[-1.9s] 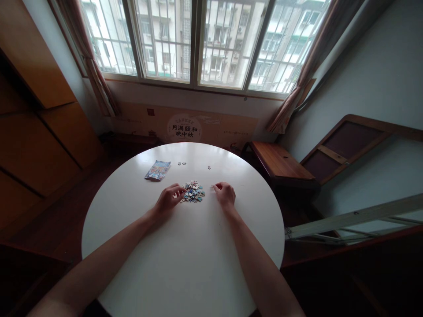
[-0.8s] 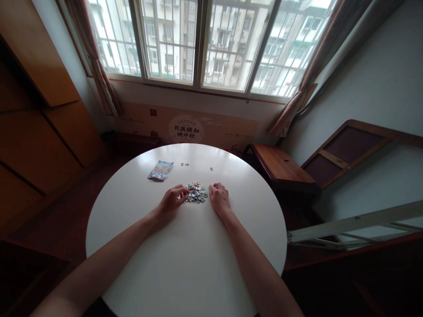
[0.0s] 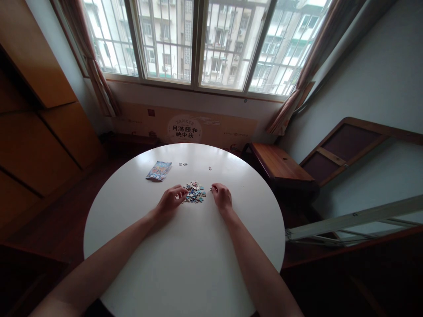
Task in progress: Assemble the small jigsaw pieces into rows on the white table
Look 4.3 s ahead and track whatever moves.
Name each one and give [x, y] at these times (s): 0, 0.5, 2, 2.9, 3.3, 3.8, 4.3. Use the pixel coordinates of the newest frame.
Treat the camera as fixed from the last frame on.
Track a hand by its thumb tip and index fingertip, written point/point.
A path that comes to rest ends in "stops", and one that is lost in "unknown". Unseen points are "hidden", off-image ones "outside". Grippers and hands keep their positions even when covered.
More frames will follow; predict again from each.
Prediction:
small jigsaw piece: [211, 189] [213, 189] hidden [214, 168] stops
right hand: [214, 187]/[211, 186] [215, 191]/[211, 191] [208, 174]/[216, 168] [209, 173]/[217, 165] [210, 181]/[210, 177] [200, 193]/[201, 190] [200, 193]/[201, 191]

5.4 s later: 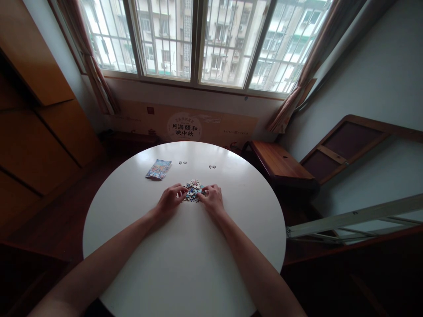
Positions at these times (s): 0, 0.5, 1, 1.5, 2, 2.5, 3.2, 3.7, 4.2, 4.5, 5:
small jigsaw piece: hidden [201, 189] [191, 192] [193, 191] [192, 191] stops
right hand: [199, 193]/[202, 190] [201, 191]/[201, 187] [192, 195]/[191, 190] [193, 194]/[192, 189] [193, 194]/[192, 192] [192, 195]/[191, 191] [193, 196]/[192, 194] stops

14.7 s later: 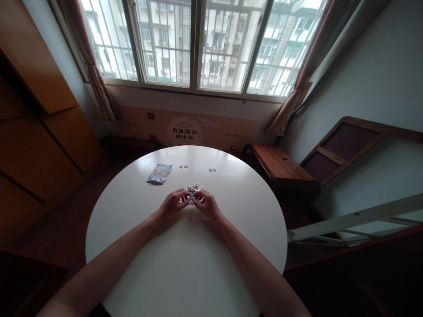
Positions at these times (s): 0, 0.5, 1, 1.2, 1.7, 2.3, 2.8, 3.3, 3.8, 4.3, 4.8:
small jigsaw piece: [191, 196] [191, 196] [191, 196] [191, 196] [191, 196] [191, 196] [191, 196] [191, 196] [192, 196] [192, 195] [213, 189]
right hand: [193, 199]/[193, 198] [193, 199]/[193, 199] [193, 199]/[193, 198] [193, 199]/[193, 198] [193, 199]/[193, 199] [193, 199]/[193, 199] [193, 199]/[193, 199] [193, 199]/[193, 199] [193, 199]/[193, 199] [193, 199]/[192, 197] [216, 189]/[214, 187]

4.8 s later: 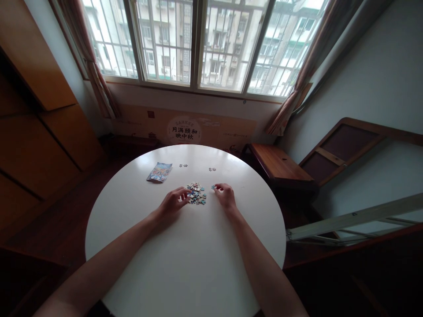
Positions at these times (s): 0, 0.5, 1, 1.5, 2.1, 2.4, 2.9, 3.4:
right hand: [216, 188]/[214, 186] [209, 194]/[209, 189] [208, 194]/[210, 190] [207, 194]/[212, 185] [207, 193]/[210, 186] [207, 193]/[210, 187] [210, 187]/[217, 180] [211, 176]/[219, 170]

